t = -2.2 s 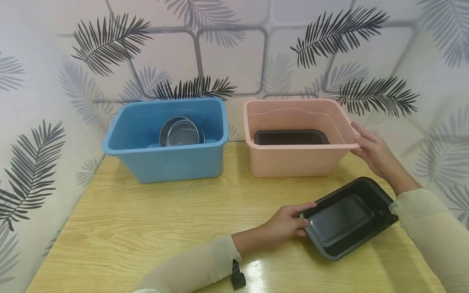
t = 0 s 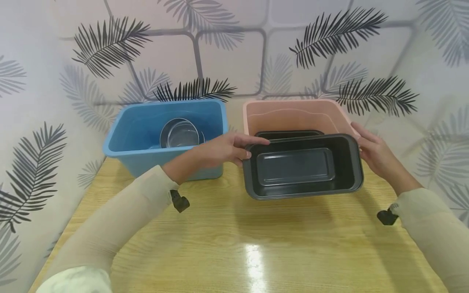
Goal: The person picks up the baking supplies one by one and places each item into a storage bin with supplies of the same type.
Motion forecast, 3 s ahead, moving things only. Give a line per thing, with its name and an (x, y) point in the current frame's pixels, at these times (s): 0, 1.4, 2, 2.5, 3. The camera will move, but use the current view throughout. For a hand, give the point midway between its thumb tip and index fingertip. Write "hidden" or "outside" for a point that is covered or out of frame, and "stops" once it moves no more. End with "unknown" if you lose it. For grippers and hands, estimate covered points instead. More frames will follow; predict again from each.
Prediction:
black rectangular loaf pan: (302, 167) (290, 127) (291, 133) (291, 138) (291, 138)
left hand: (259, 149) (265, 113) (269, 119) (268, 117) (274, 116)

